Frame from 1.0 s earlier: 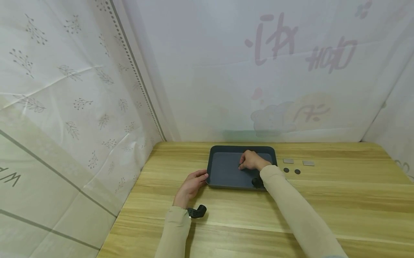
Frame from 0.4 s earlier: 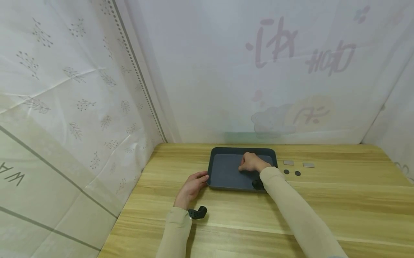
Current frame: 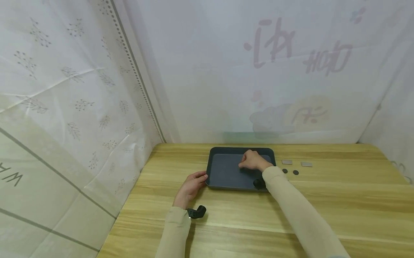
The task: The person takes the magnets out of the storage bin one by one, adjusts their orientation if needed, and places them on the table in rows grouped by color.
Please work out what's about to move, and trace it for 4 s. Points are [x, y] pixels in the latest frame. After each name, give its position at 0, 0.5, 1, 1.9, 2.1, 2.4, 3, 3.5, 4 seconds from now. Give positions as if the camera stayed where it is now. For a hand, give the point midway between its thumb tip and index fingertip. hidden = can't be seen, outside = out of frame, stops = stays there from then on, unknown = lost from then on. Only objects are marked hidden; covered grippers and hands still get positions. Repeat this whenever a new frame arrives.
round dark gray magnet: hidden hidden hidden [254, 154] [257, 152] [265, 150] [277, 148] [286, 148] [295, 150]
right hand: [238, 167] [237, 165] [239, 163] [249, 154] [251, 153] [259, 150] [271, 148] [279, 149] [288, 151]

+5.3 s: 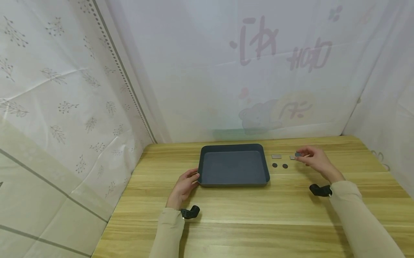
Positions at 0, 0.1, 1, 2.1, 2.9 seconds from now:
round dark gray magnet: [298, 154] [298, 156] [299, 164] stops
right hand: [293, 155] [293, 156] [294, 165] [293, 168] [293, 168]

